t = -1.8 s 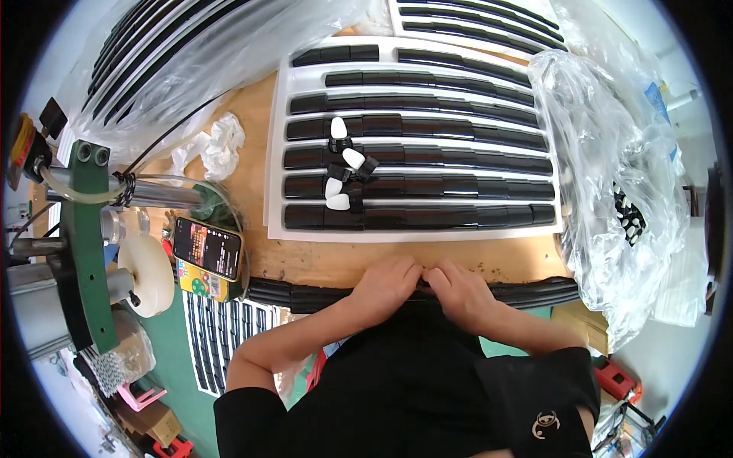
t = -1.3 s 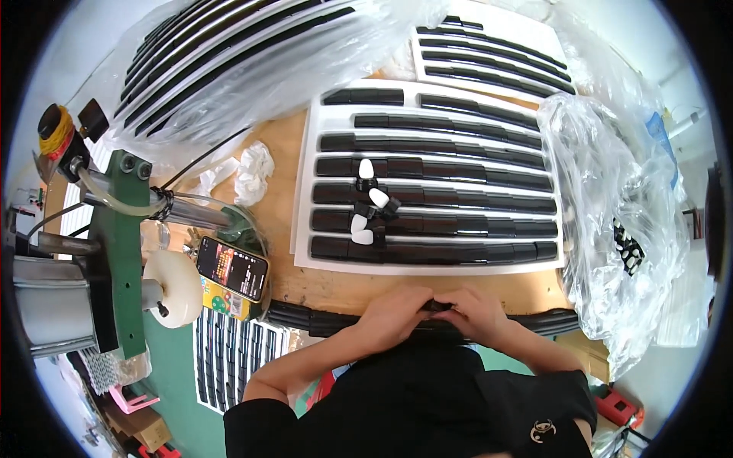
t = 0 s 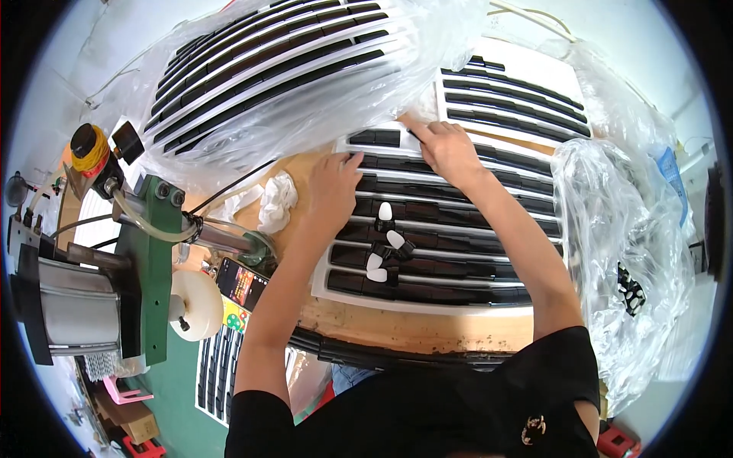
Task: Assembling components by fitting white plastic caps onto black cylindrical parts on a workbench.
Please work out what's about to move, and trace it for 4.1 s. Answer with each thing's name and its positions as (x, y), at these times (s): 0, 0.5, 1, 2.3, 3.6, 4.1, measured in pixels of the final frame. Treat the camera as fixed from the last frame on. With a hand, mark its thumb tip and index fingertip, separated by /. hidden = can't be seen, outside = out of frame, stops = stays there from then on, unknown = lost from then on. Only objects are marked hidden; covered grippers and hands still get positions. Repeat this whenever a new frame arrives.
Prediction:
glossy black tube: (416, 136) (471, 264) (468, 340) (446, 347) (425, 142) (425, 142)
glossy black tube: (387, 137) (387, 137) (387, 137) (387, 137) (386, 137) (410, 159)
white-tipped black cap: (399, 243) (404, 248) (443, 341) hidden hidden hidden
white-tipped black cap: (381, 276) (381, 276) (381, 276) (381, 276) (389, 280) (439, 338)
left hand: (352, 169)/(360, 157) (407, 256)/(400, 241) (439, 347)/(450, 334) (432, 348)/(433, 340) (397, 148)/(399, 136) (416, 162)/(414, 145)
right hand: (428, 143)/(407, 118) (462, 277)/(485, 243) (464, 348)/(477, 327) (454, 350)/(445, 337) (393, 288)/(393, 274) (438, 345)/(442, 335)

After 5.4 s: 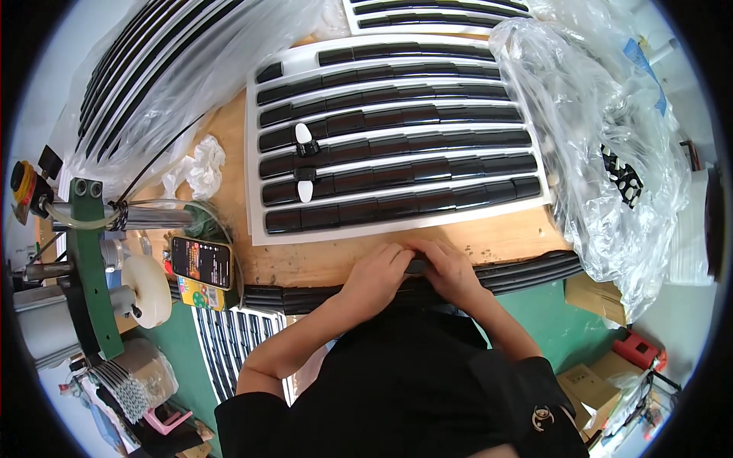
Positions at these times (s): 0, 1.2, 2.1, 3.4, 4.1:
glossy black tube: (417, 266) (409, 268) (315, 67) (295, 65) (295, 65)
glossy black tube: (269, 73) (269, 73) (269, 73) (415, 227) (406, 256)
white-tipped black cap: (305, 137) (305, 137) (305, 137) (403, 257) hidden
left hand: (404, 275)/(412, 257) (398, 273)/(405, 256) (305, 231)/(300, 216) (400, 267)/(405, 250) (400, 265)/(404, 243)
right hand: (419, 267)/(413, 242) (415, 277)/(410, 252) (311, 85)/(303, 72) (433, 239)/(423, 212) (431, 265)/(410, 258)

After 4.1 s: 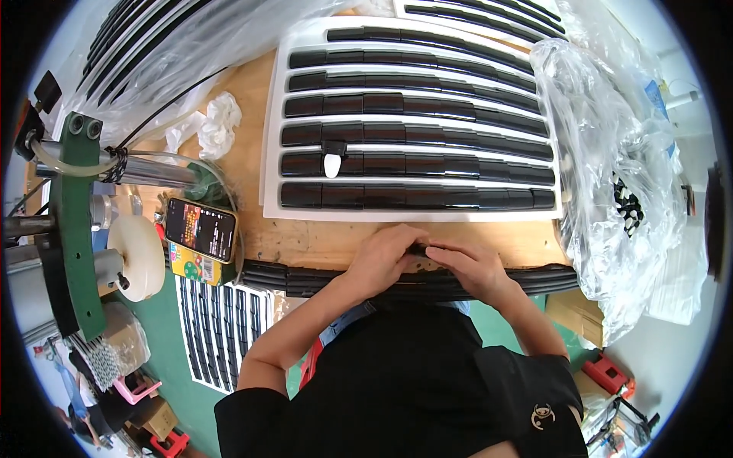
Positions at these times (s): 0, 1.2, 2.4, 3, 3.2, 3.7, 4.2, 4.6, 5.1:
white tray of black tubes: (412, 116) (412, 116) (408, 130) (407, 128) (415, 129) (413, 120) (413, 118) stops
glossy black tube: (424, 248) (391, 225) hidden hidden hidden hidden hidden hidden hidden
white-tipped black cap: (332, 161) (332, 161) (628, 223) hidden hidden hidden hidden hidden hidden
left hand: (413, 257)/(423, 235) (392, 242)/(388, 213) (294, 40)/(284, 43) (299, 48)/(290, 39) (287, 55)/(284, 43) (270, 177)/(256, 159) (283, 186)/(261, 170) (282, 175)/(269, 173) (293, 185)/(289, 169)
right hand: (448, 261)/(430, 252) (426, 227)/(419, 200) (628, 226)/(630, 220) (558, 172)/(557, 154) (547, 108)/(538, 102) (544, 81)/(545, 84) (532, 71)/(536, 81) (542, 69)/(538, 66) (539, 68)/(534, 61)

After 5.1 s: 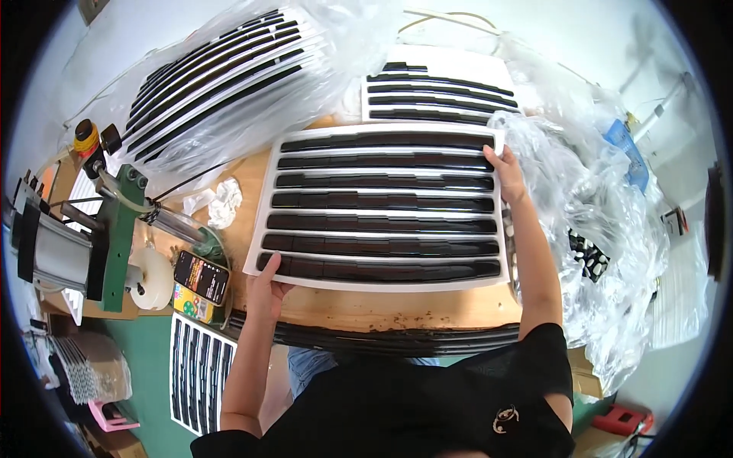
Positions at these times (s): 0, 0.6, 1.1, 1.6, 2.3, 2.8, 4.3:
white tray of black tubes: (384, 204) (395, 211) (345, 318) (237, 438) (203, 379) (213, 382) (196, 382)
left hand: (276, 255)/(275, 244) (265, 271)/(257, 251) (246, 399)/(231, 379) outside (226, 456)/(221, 451) (238, 455)/(233, 453) (189, 424)/(191, 420)
right hand: (486, 148)/(484, 143) (515, 142)/(514, 133) (540, 201)/(532, 184) (282, 307)/(273, 270) (163, 323)/(164, 310) (171, 326)/(172, 310) (249, 382)/(248, 379)

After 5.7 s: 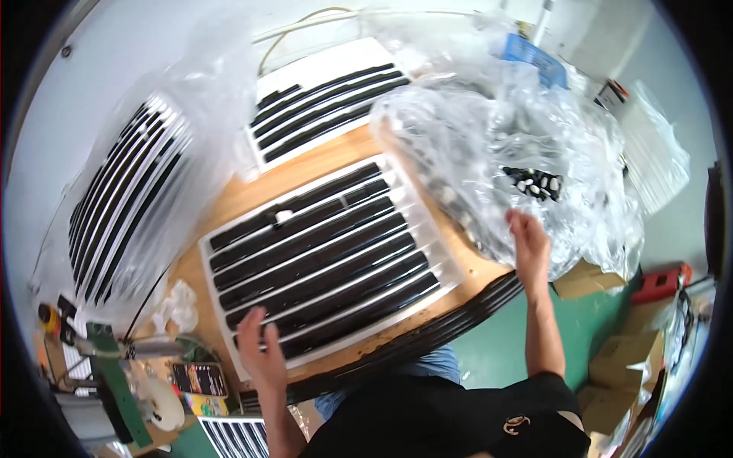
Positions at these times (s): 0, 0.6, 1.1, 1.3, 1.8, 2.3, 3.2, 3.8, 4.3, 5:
clear plastic bag of white-tipped caps: (515, 172) (507, 164) (498, 178) (500, 183) (498, 185) (500, 178) (501, 172) (501, 172) (501, 172) (508, 164)
handful of white-tipped black caps: hidden hidden hidden hidden (529, 170) (525, 159) (524, 205) (270, 243) (258, 254) (262, 253)
left hand: (269, 329)/(260, 311) (510, 148)/(507, 140) (523, 156)/(510, 148) (529, 168)/(520, 167) (523, 170)/(512, 162) (520, 156)/(515, 157) (532, 207)/(526, 188) (282, 253)/(275, 245) (252, 268)/(247, 252) (243, 307)/(233, 293)
right hand: (514, 221)/(510, 215) (545, 123)/(543, 118) (536, 168)/(539, 163) (533, 179)/(538, 177) (527, 178)/(531, 171) (531, 165)/(529, 159) (532, 212)/(550, 199) (295, 252)/(299, 237) (299, 269)/(294, 250) (461, 143)/(463, 121)

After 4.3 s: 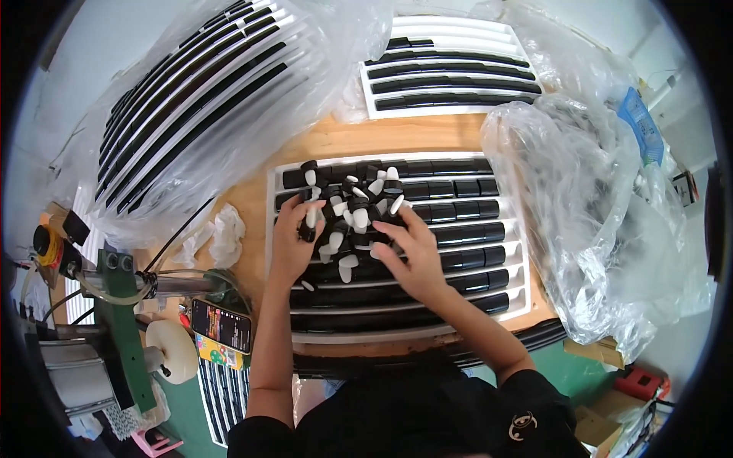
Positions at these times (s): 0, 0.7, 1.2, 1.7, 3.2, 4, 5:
clear plastic bag of white-tipped caps: (578, 215) (594, 218) (588, 237) stops
glossy black tube: hidden (492, 301) (492, 301) (492, 301) (480, 338) (456, 338) (451, 339)
white-tipped black cap: hidden (425, 266) (425, 266) (425, 266) (453, 335) hidden hidden
left hand: (319, 224)/(320, 204) (296, 266)/(289, 246) (279, 277)/(273, 261) (274, 263)/(270, 251) (449, 339)/(454, 326) (448, 338)/(450, 328) (445, 344)/(447, 337)
right hand: (380, 246)/(383, 224) (562, 174)/(572, 155) (553, 236)/(557, 223) (486, 309)/(499, 288) (480, 345)/(483, 328) (460, 344)/(461, 333) (457, 350)/(453, 339)

